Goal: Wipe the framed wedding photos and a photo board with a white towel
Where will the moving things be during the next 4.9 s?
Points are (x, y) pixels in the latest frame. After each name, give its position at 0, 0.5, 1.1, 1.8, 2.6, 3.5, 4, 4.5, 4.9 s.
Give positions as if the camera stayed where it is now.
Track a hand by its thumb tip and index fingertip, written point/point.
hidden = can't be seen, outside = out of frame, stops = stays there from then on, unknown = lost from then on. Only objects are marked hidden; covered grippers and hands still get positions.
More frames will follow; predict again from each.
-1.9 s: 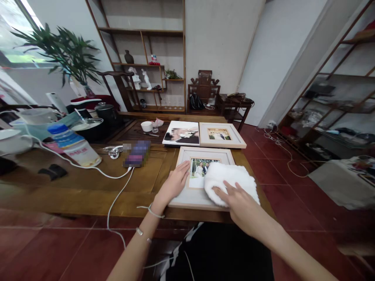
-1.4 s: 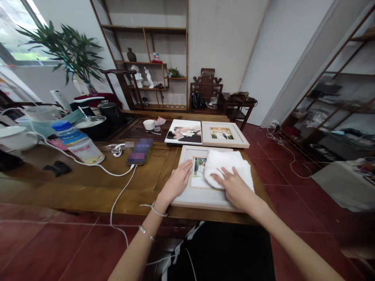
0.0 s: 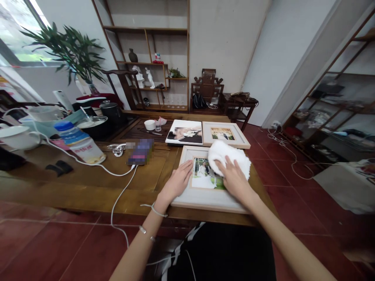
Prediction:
folded white towel: (229, 160) (230, 186) (226, 150) (227, 165) (221, 184) (218, 176) (216, 178) (217, 158) (208, 181)
left hand: (191, 172)/(196, 164) (191, 172)/(196, 164) (191, 172)/(196, 163) (191, 172)/(196, 163) (191, 172)/(196, 164) (191, 172)/(196, 163) (190, 172)/(196, 163) (191, 169)/(195, 160) (189, 168)/(192, 157)
right hand: (231, 177)/(215, 161) (239, 207)/(209, 194) (229, 165)/(212, 154) (233, 182)/(211, 169) (235, 205)/(204, 190) (229, 195)/(202, 183) (223, 197)/(196, 189) (218, 174)/(199, 163) (210, 205)/(188, 194)

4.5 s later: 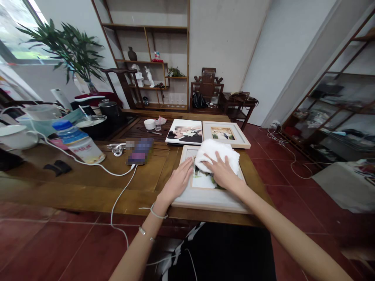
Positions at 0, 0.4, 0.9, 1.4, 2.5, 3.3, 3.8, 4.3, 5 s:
folded white towel: (217, 158) (209, 181) (242, 175) (205, 152) (236, 182) (230, 157) (228, 189) (229, 158) (232, 150)
right hand: (219, 173)/(200, 163) (211, 205)/(189, 194) (258, 183)/(230, 172) (212, 163)/(194, 158) (243, 198)/(217, 184) (232, 173)/(216, 160) (239, 216)/(208, 197) (231, 173)/(214, 162) (234, 167)/(219, 155)

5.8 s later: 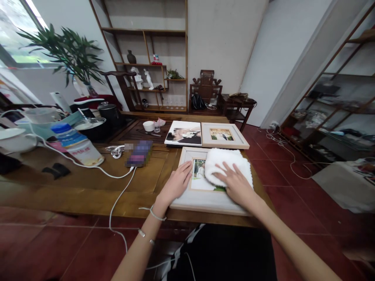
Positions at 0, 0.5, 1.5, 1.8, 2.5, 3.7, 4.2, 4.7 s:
folded white towel: (228, 168) (227, 171) (226, 170) (225, 196) (222, 184) (218, 208) (213, 157) (223, 188)
right hand: (234, 186)/(212, 173) (236, 188)/(210, 179) (230, 189)/(209, 177) (236, 225)/(203, 207) (229, 206)/(203, 193) (231, 240)/(197, 225) (215, 172)/(198, 164) (228, 216)/(203, 203)

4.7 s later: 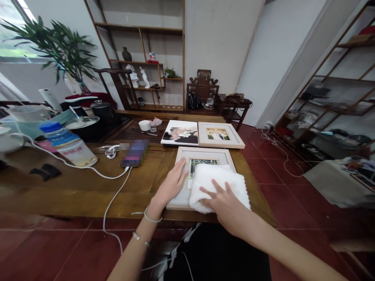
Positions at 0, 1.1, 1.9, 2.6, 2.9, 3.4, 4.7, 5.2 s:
folded white towel: (219, 187) (227, 154) (224, 152) (227, 163) (223, 160) (224, 180) (223, 151) (225, 199)
right hand: (224, 214)/(199, 202) (233, 164)/(214, 161) (227, 164)/(213, 157) (232, 179)/(214, 167) (225, 174)/(209, 167) (231, 201)/(208, 190) (224, 166)/(210, 157) (233, 220)/(203, 212)

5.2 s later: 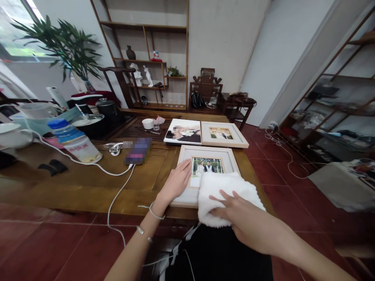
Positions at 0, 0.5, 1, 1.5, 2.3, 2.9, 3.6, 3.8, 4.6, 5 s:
folded white towel: (229, 199) (222, 151) (214, 191) (215, 150) (218, 172) (217, 189) (211, 153) (206, 166) (224, 152) (208, 152)
left hand: (191, 172)/(195, 163) (191, 172)/(195, 163) (189, 173)/(195, 162) (190, 172)/(195, 162) (190, 172)/(194, 162) (190, 171)/(194, 162) (190, 168)/(192, 160) (186, 165)/(187, 156) (193, 173)/(196, 162) (193, 173)/(196, 164)
right hand: (236, 220)/(206, 211) (223, 166)/(207, 159) (225, 205)/(197, 208) (219, 166)/(202, 158) (221, 191)/(201, 179) (220, 212)/(196, 201) (209, 168)/(195, 157) (203, 184)/(187, 173) (225, 168)/(210, 157) (212, 166)/(195, 158)

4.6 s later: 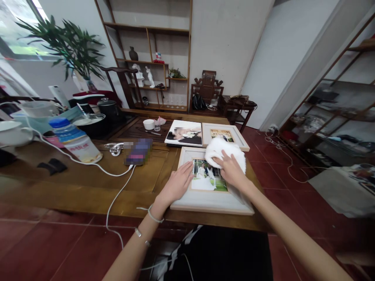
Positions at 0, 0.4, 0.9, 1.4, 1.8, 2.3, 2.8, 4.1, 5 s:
folded white towel: (225, 155) (209, 155) (237, 143) (232, 173) (228, 176) (224, 164) (226, 179) (222, 158) (215, 156)
right hand: (225, 171)/(211, 159) (213, 168)/(195, 160) (241, 159)/(226, 148) (236, 189)/(216, 179) (231, 201)/(211, 185) (228, 182)/(208, 173) (231, 198)/(209, 184) (222, 173)/(206, 164) (216, 170)/(200, 162)

